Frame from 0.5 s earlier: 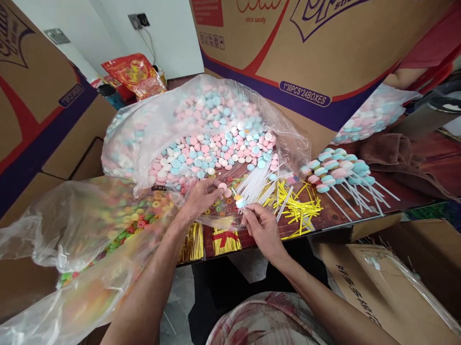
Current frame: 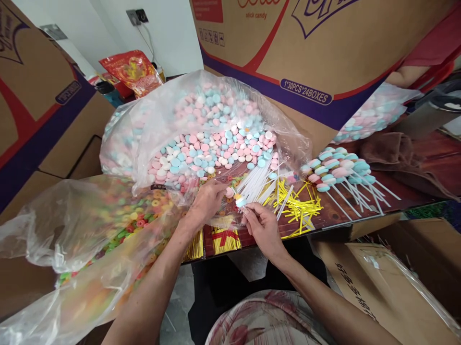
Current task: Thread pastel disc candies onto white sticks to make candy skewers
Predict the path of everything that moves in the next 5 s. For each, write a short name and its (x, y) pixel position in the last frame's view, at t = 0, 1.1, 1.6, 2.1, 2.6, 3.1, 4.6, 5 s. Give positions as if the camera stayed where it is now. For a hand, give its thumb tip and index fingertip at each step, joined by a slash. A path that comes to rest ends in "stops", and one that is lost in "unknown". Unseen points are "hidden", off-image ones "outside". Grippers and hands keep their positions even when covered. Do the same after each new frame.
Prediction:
white stick with threaded candies: (241, 202) (241, 203) (234, 207) stops
pink disc candy: (230, 192) (226, 193) (221, 192) (226, 194) (232, 200) (230, 204) (230, 197) (227, 199)
left hand: (223, 189)/(231, 191) (230, 194)/(227, 188) (224, 196)/(221, 186) (225, 197)/(229, 191) (229, 202)/(237, 197) (229, 204)/(233, 199) (224, 186)/(219, 186) (220, 189)/(217, 191)
right hand: (244, 208)/(242, 216) (244, 208)/(242, 216) (239, 213)/(239, 223) (237, 212)/(240, 225) (234, 206)/(239, 220) (238, 215)/(241, 228) (242, 214)/(237, 221) (240, 215)/(238, 223)

